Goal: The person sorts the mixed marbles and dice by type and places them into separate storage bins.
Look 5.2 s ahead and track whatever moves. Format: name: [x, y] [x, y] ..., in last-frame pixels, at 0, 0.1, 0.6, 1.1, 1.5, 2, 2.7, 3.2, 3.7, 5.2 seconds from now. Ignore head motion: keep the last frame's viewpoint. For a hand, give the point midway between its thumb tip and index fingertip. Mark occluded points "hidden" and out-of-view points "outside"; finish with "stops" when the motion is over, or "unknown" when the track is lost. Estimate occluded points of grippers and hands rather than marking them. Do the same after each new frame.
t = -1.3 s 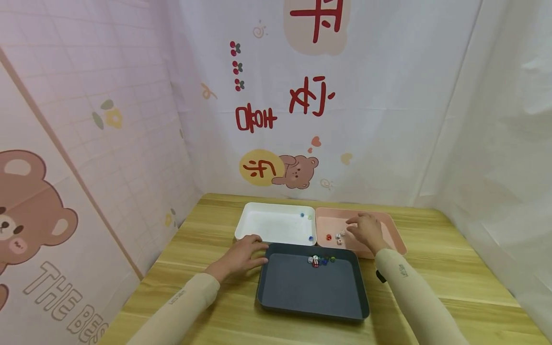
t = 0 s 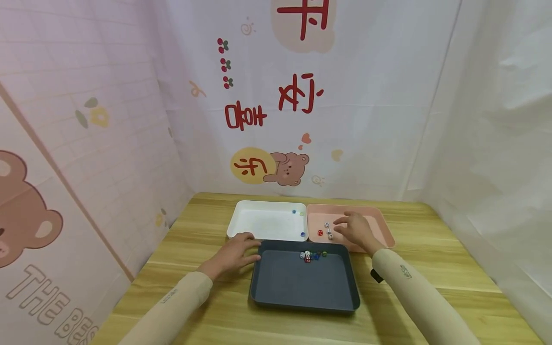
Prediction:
red die: [307, 259] [307, 259] [307, 259] [307, 259] [307, 259] [307, 259] [307, 261] [308, 259] [309, 257] [328, 236]
right hand: [336, 227] [334, 228] [326, 234] [317, 243] [312, 253] [308, 262] [308, 264] [308, 263] [310, 260] [331, 238]

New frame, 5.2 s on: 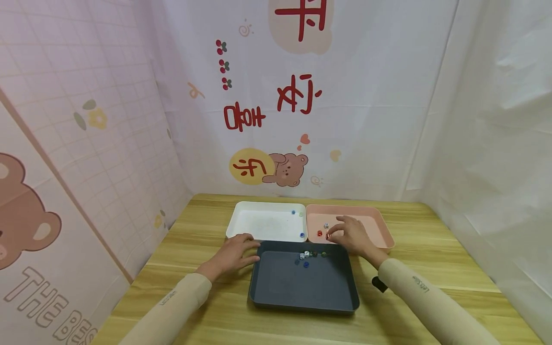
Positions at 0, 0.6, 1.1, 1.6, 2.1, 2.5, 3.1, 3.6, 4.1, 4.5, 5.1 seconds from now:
red die: [328, 236] [337, 230] [340, 225] [336, 223] [333, 231] stops
right hand: [330, 238] [340, 231] [342, 226] [339, 224] [342, 221] [338, 224] [330, 231] [328, 243] [325, 256] stops

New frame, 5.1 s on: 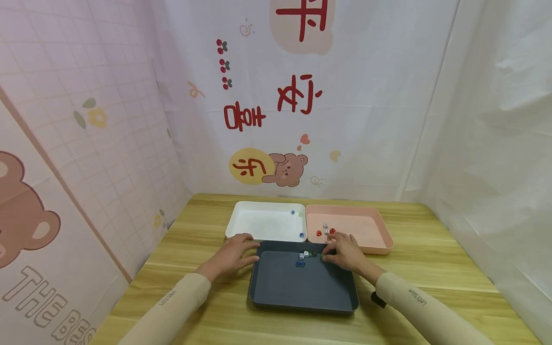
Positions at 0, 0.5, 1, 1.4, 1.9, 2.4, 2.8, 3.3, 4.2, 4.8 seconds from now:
yellow-green marble: [323, 255] [321, 251] [317, 245] [307, 236] [304, 221] [299, 213] [295, 214] [298, 207] stops
right hand: [325, 260] [323, 255] [320, 249] [313, 241] [307, 228] [300, 221] [296, 223] [292, 218] [305, 221] [337, 227]

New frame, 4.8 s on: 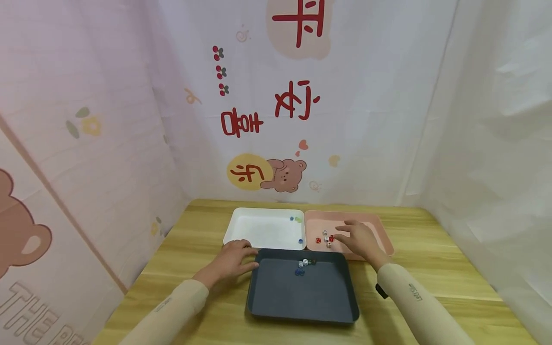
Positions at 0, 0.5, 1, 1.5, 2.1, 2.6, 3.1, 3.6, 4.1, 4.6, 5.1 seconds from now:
blue marble: [298, 272] [298, 272] [298, 272] [298, 272] [298, 270] [299, 270] [300, 270] [296, 260] [288, 237] [287, 223] [289, 222]
left hand: [258, 261] [269, 256] [290, 264] [296, 271] [299, 273] [299, 275] [299, 276] [291, 264] [281, 242] [275, 229] [270, 229]
right hand: [337, 234] [348, 250] [346, 263] stops

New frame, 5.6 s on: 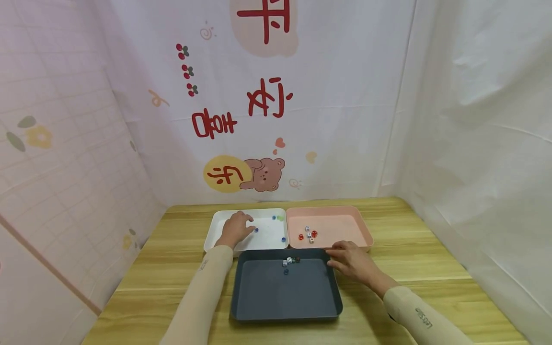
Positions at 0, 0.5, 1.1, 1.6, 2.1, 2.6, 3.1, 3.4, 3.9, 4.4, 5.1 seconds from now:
blue marble: [286, 271] [286, 271] [286, 271] [286, 271] [286, 271] [286, 271] [287, 272] [287, 272] [283, 268] [280, 261] [263, 242]
left hand: [253, 227] [255, 229] [263, 236] [270, 245] [281, 262] [287, 271] [288, 275] [287, 276] [285, 271] [280, 263] [263, 244]

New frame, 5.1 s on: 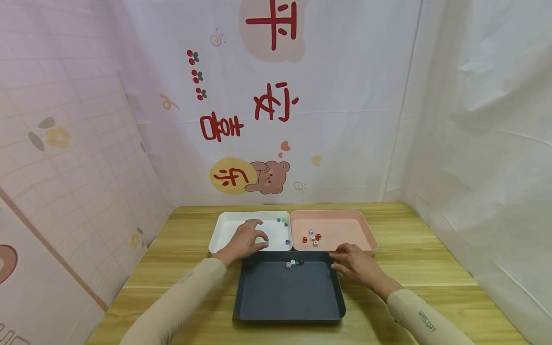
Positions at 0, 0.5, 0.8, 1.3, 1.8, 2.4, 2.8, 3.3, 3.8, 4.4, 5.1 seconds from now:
blue marble: [267, 242] [255, 226] [252, 222] [250, 223] [255, 222] stops
left hand: [267, 245] [255, 229] [252, 225] [250, 226] [250, 223] [256, 225] [269, 229] [291, 247] [302, 264] [302, 269] [302, 269]

